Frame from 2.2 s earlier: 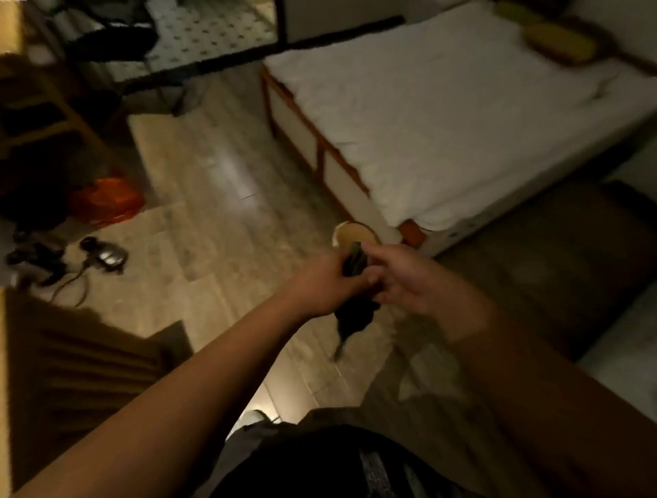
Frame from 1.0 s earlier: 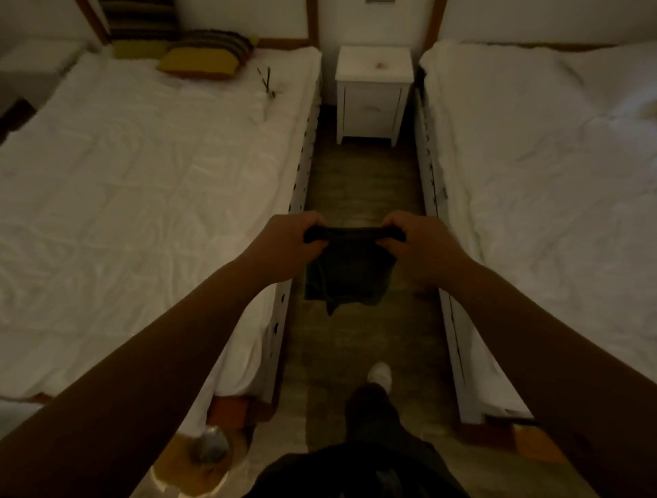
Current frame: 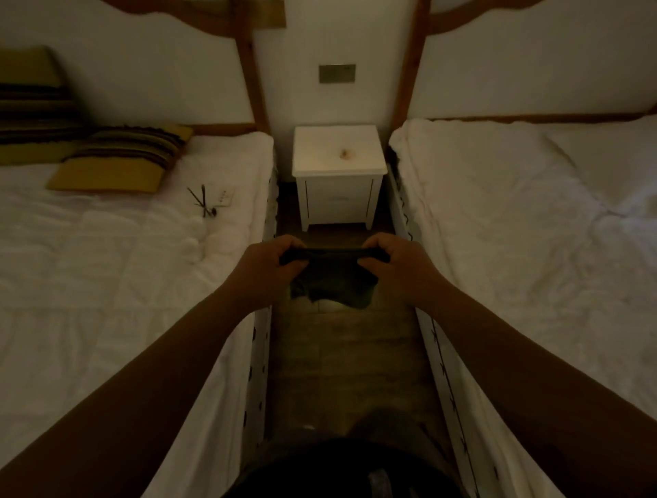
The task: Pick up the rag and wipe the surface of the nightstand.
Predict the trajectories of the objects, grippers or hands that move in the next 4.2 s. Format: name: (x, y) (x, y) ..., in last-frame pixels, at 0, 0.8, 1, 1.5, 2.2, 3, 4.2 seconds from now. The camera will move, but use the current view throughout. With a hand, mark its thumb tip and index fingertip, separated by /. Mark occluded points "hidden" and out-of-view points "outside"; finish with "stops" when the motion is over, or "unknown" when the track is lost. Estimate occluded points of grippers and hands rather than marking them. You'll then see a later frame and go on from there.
dark green rag: (334, 275) (340, 102) (330, 99) (310, 70) (306, 97) (304, 129) (313, 150)
left hand: (304, 260)/(310, 253) (320, 91)/(323, 86) (313, 87)/(315, 83) (296, 65)/(299, 63) (295, 95)/(298, 91) (299, 123)/(294, 121) (310, 145)/(306, 143)
right hand: (357, 258)/(358, 253) (353, 90)/(354, 86) (342, 85)/(342, 81) (320, 66)/(319, 65) (315, 92)/(315, 91) (306, 125)/(309, 122) (313, 151)/(308, 149)

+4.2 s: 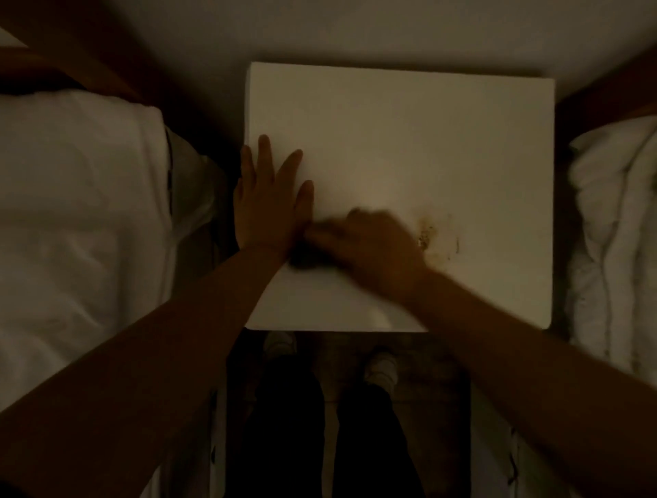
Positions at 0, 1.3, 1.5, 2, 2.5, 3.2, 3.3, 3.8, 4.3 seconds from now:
dark green rag: (316, 246) (404, 193) (399, 176) (421, 196) (502, 161) (504, 251) (502, 251) (388, 268) (383, 282)
left hand: (306, 183)/(292, 153) (320, 193)/(312, 160) (320, 194)/(315, 160) (323, 196)/(315, 161) (324, 198)/(324, 168) (295, 271)/(300, 241) (297, 273)/(300, 242) (299, 281)/(297, 244) (301, 291)/(297, 248)
right hand: (316, 252)/(298, 233) (395, 203)/(393, 191) (407, 180)/(420, 149) (419, 214)/(424, 184) (493, 183)/(506, 156) (495, 275)/(507, 240) (490, 282)/(510, 243) (378, 294)/(395, 260) (385, 301)/(387, 277)

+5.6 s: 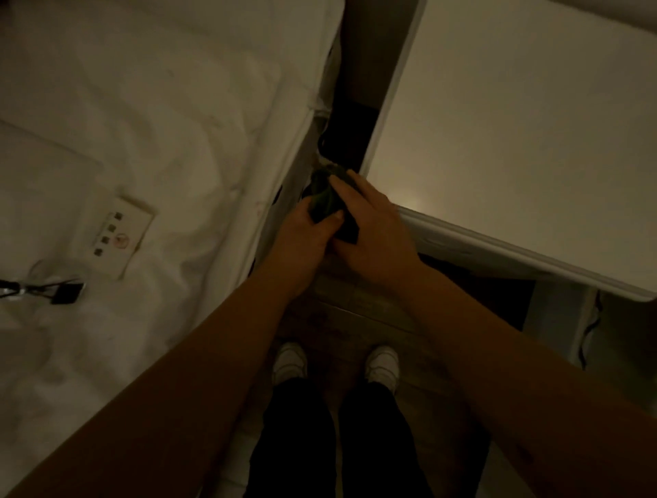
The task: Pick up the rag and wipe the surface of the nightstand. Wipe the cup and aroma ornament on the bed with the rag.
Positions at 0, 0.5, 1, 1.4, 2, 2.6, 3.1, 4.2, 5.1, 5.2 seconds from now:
dark green rag: (331, 200) (306, 235) (227, 289) (85, 462) outside outside outside outside outside outside
left hand: (341, 210)/(336, 194) (282, 213)/(272, 186) (168, 290)/(163, 267) (45, 429)/(86, 393) outside outside outside outside outside outside
right hand: (326, 233)/(335, 177) (299, 262)/(302, 180) (245, 245)/(233, 245) outside/(13, 436) outside outside outside outside outside outside

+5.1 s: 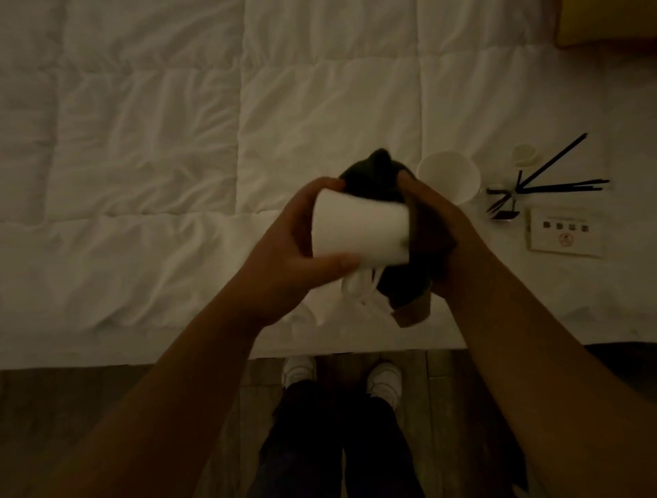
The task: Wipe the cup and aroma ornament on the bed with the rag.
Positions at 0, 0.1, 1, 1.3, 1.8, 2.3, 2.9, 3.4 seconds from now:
dark green rag: (411, 231) (410, 232) (386, 263) (424, 231) (440, 184) (403, 194) (372, 269) hidden
white cup with handle: (359, 230) (356, 210) (338, 199) (367, 197) (366, 167) (357, 187) hidden hidden
left hand: (359, 262)/(351, 190) (356, 231)/(343, 182) (361, 216)/(314, 191) (372, 215)/(340, 169) (355, 192)/(353, 135) (392, 210)/(367, 141) (364, 274)/(395, 151) (368, 280)/(426, 198)
right hand: (402, 176)/(373, 174) (407, 177)/(372, 180) (360, 220)/(371, 211) (425, 204)/(436, 181) (426, 144)/(422, 137) (390, 185)/(398, 160) (368, 274)/(347, 253) (358, 290)/(346, 278)

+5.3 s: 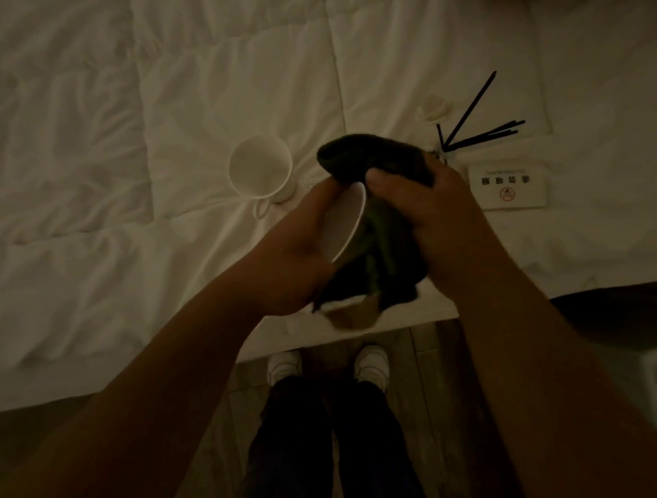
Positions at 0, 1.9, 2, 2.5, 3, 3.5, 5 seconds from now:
dark green rag: (378, 226) (412, 217) (409, 223) (393, 227) (452, 243) (452, 258) (420, 277)
white cup with handle: (344, 221) (353, 177) (352, 179) (363, 175) (391, 241) (378, 209) (375, 221)
left hand: (376, 263)/(360, 181) (341, 165)/(335, 167) (344, 161)/(339, 165) (365, 156)/(358, 169) (413, 240)/(387, 165) (407, 249)/(335, 171) (390, 264)/(388, 184)
right hand: (366, 176)/(362, 150) (377, 212)/(419, 167) (377, 210)/(407, 169) (367, 224)/(383, 187) (438, 189)/(406, 189) (418, 236)/(437, 213) (392, 265)/(387, 250)

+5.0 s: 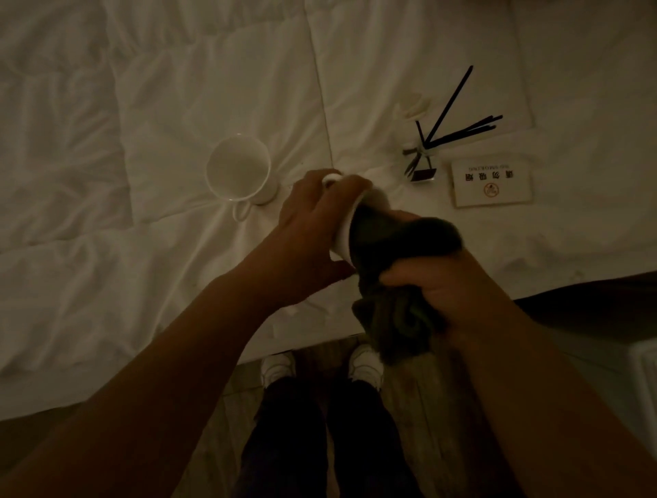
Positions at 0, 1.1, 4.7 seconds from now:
dark green rag: (398, 277) (552, 248) hidden
white cup with handle: (354, 221) (355, 139) (355, 139)
reed diffuser with white flower: (421, 158) (421, 158) (453, 190)
left hand: (371, 264)/(365, 184) (451, 197)/(402, 155) (468, 207)/(464, 167)
right hand: (371, 265)/(364, 251) (543, 251)/(521, 224) unknown

